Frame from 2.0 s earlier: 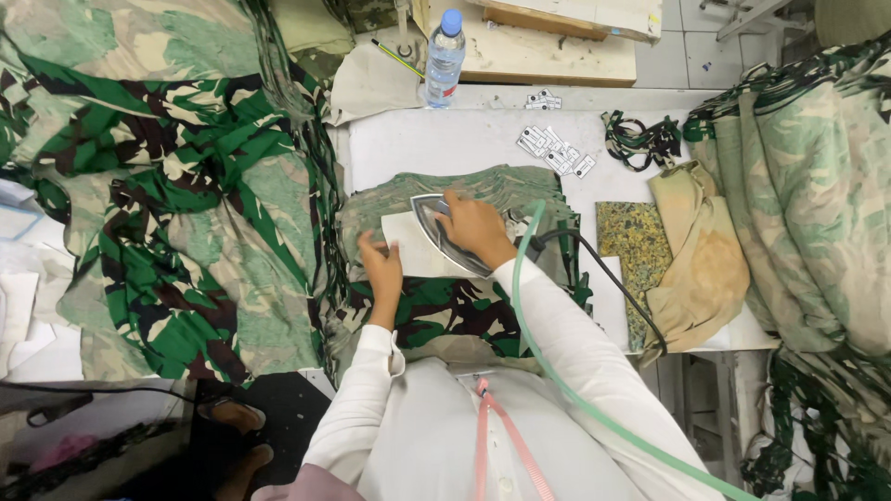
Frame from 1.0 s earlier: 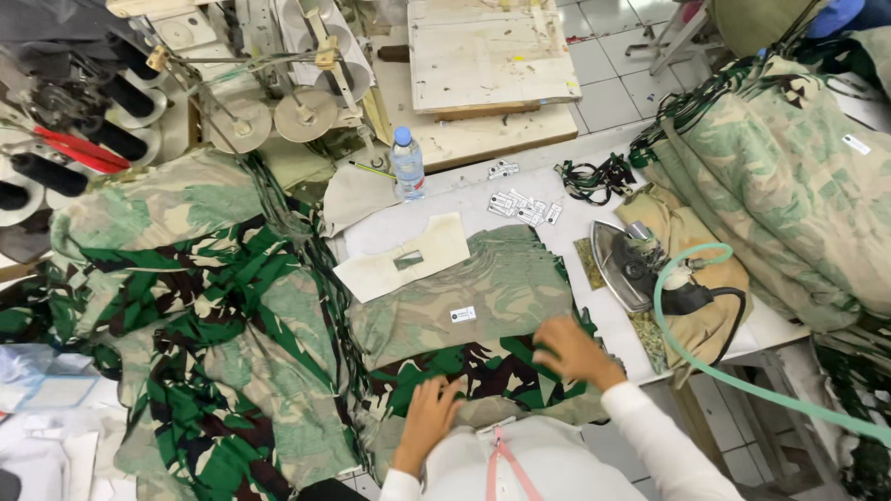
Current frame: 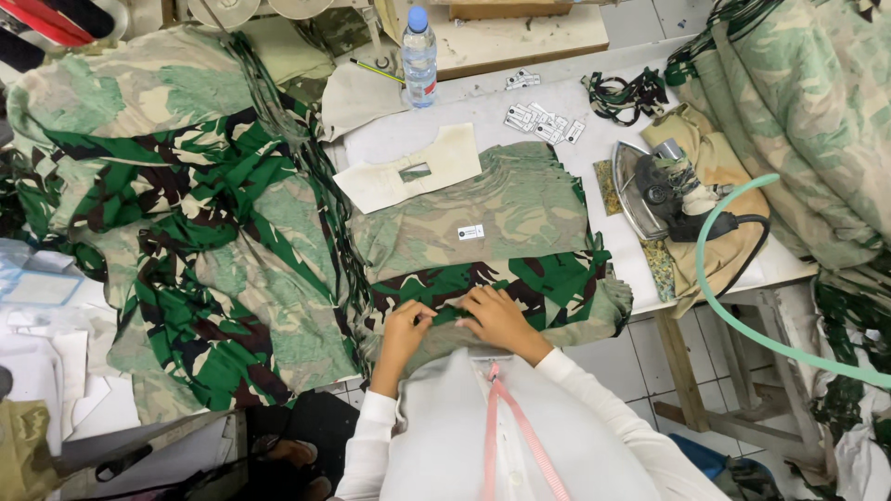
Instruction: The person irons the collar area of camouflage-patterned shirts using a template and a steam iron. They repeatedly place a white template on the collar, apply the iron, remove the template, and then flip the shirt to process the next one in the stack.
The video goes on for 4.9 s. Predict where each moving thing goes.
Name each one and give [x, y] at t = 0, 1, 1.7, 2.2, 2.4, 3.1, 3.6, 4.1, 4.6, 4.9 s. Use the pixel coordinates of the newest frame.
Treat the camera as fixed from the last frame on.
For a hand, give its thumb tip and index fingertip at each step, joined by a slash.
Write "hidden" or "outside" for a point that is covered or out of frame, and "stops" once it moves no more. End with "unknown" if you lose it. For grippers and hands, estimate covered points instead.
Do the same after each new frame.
white collar template with window: [414, 171] [414, 171] [414, 171] [414, 171] [414, 182] [471, 230] stops
camouflage shirt panel: [480, 324] [472, 313] [483, 222] [453, 224] [464, 232] stops
left hand: [430, 319]/[433, 316] [428, 301]/[435, 295] [427, 200]/[434, 189] [367, 219]/[344, 209] [354, 194]/[319, 195] [408, 234]/[399, 229] [441, 241]/[434, 216] stops
right hand: [459, 323]/[462, 311] [460, 284]/[462, 284] [522, 198]/[529, 194] [491, 208]/[488, 187] [505, 200]/[507, 177] [539, 201]/[541, 179] [512, 209]/[512, 185] [509, 207]/[507, 187] stops

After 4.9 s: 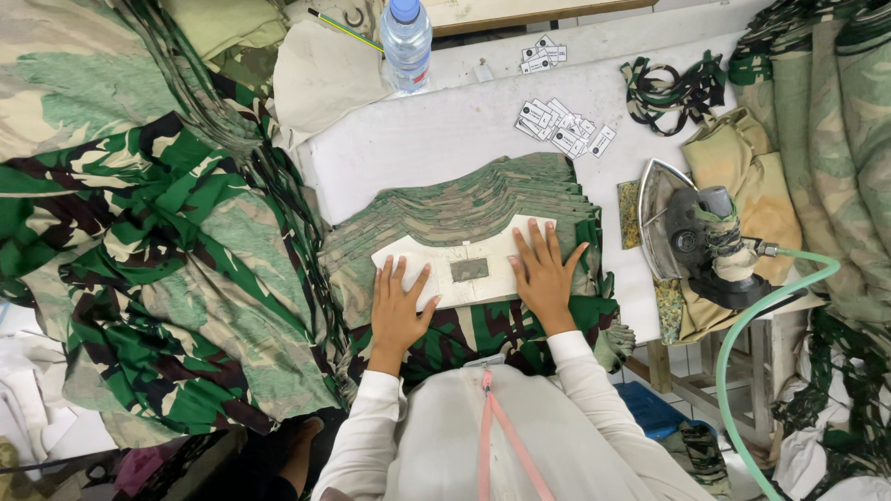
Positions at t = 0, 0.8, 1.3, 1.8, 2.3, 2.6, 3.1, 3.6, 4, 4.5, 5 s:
small white printed label: hidden hidden hidden hidden hidden [545, 112] [520, 167] [467, 267] [475, 152] [463, 138] [463, 138]
small white printed label: [601, 141] [601, 141] [597, 136] [585, 116] hidden hidden hidden hidden hidden hidden hidden
left hand: [440, 296]/[428, 266] [441, 297]/[440, 265] [442, 296]/[442, 264] [440, 298]/[440, 265] [439, 298]/[441, 265] [439, 298]/[441, 264] [440, 298]/[442, 265] stops
right hand: [510, 256]/[512, 230] [512, 253]/[512, 233] [599, 135]/[608, 129] [578, 122]/[583, 109] [540, 119]/[550, 109] [539, 119]/[547, 110] [528, 166]/[533, 166] [478, 262]/[482, 262] [491, 161]/[491, 144] [476, 142]/[476, 133] [475, 144]/[479, 146]

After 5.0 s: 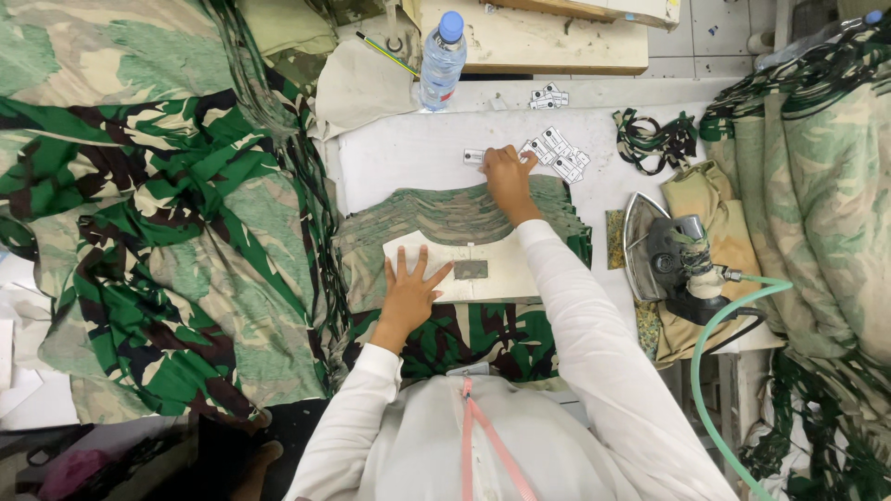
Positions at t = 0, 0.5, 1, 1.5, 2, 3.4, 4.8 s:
steam iron with green hose: [672, 253] [672, 253] [672, 253] [628, 258] [511, 275] [665, 253] [665, 253]
camouflage shirt panel: hidden hidden hidden hidden hidden [480, 384] [498, 370]
small white printed label: [518, 156] [469, 271] stops
left hand: [441, 293]/[452, 264] [441, 296]/[455, 269] [442, 297]/[459, 276] [443, 296]/[460, 275] [441, 296]/[456, 273] [451, 366]/[450, 346] [450, 333]/[451, 328]
right hand: [485, 164]/[490, 165] [477, 268]/[481, 265] [557, 238]/[577, 228] [631, 245]/[650, 226] [487, 279]/[495, 251] [520, 387]/[519, 365] [553, 342]/[557, 342]

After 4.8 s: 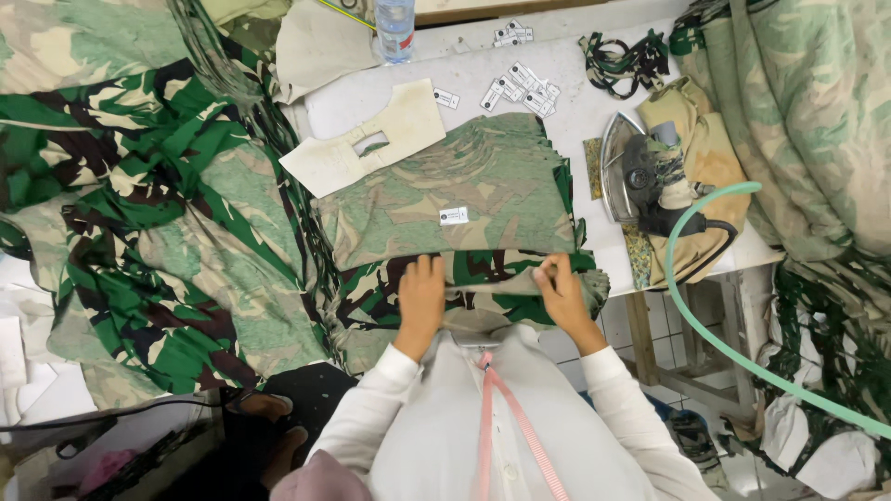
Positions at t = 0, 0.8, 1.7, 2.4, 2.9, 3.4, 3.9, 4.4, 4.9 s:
white collar template with window: [369, 143] [369, 143] [366, 147] [452, 186] [448, 208] stops
camouflage shirt panel: [480, 292] [446, 204] [445, 218] stops
left hand: [438, 275]/[437, 270] [438, 198]/[430, 176] [313, 189]/[284, 194] [387, 194]/[372, 183] [414, 219]/[410, 191] [428, 231]/[414, 195] stops
right hand: [539, 269]/[543, 269] [506, 169]/[496, 140] [506, 159]/[506, 167] [543, 166]/[553, 139] [495, 200]/[494, 174] [491, 201]/[497, 176] [493, 197]/[499, 174] [494, 197]/[496, 174] [497, 196]/[491, 175]

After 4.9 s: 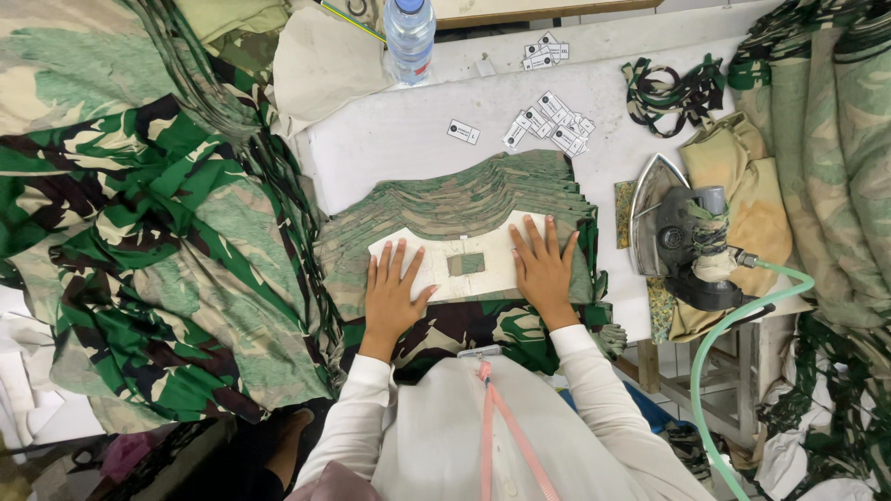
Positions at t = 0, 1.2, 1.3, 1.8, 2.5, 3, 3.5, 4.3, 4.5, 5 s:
steam iron with green hose: [684, 225] [684, 225] [684, 225] [684, 225] [684, 225] [592, 244] [512, 269] [657, 235] [680, 229] [686, 226]
white collar template with window: [465, 262] [462, 261] [462, 261] [462, 261] [462, 261] [462, 261] [462, 261] [435, 214] [385, 165] [380, 156]
small white printed label: [462, 131] [462, 131] [462, 131] [464, 263] stops
left hand: [438, 287]/[424, 249] [438, 285]/[433, 252] [439, 285]/[435, 254] [436, 288]/[438, 255] [433, 291]/[453, 268] [436, 293]/[454, 269] [435, 293]/[452, 269] [367, 250]/[324, 225] [342, 224]/[283, 214] [416, 363]/[424, 356]
right hand: [514, 251]/[509, 227] [488, 201]/[499, 192] [471, 149]/[484, 126] [472, 259]/[472, 257] [635, 220]/[701, 191] [606, 251]/[619, 212] [494, 284]/[504, 254] [654, 215]/[684, 212] [691, 206]/[736, 187] [565, 340]/[559, 337]

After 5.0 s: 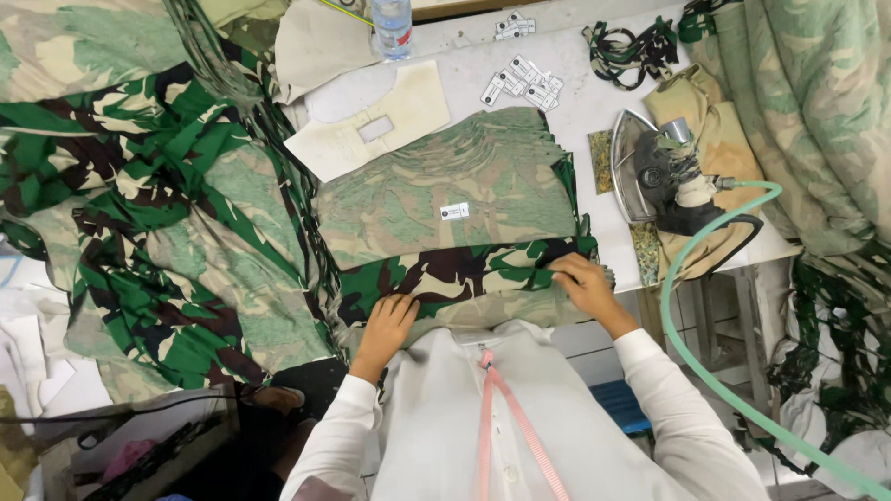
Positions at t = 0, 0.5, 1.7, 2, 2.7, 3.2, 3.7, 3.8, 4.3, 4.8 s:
white collar template with window: [374, 128] [374, 128] [374, 128] [374, 108] [445, 211] stops
camouflage shirt panel: [480, 309] [483, 290] [442, 188] [440, 198] stops
left hand: [412, 312]/[419, 303] [449, 287]/[440, 276] [297, 157]/[261, 161] [311, 129]/[306, 115] [377, 215]/[354, 188] [415, 227]/[404, 194] [416, 223]/[400, 188] [422, 226]/[401, 189] stops
right hand: [553, 273]/[546, 272] [540, 281]/[536, 277] [456, 236]/[436, 212] [462, 265]/[444, 261] [484, 199]/[483, 171] [482, 197]/[479, 170] [480, 198]/[476, 171] [480, 198]/[477, 171] [482, 195]/[480, 171] [486, 193]/[486, 167]

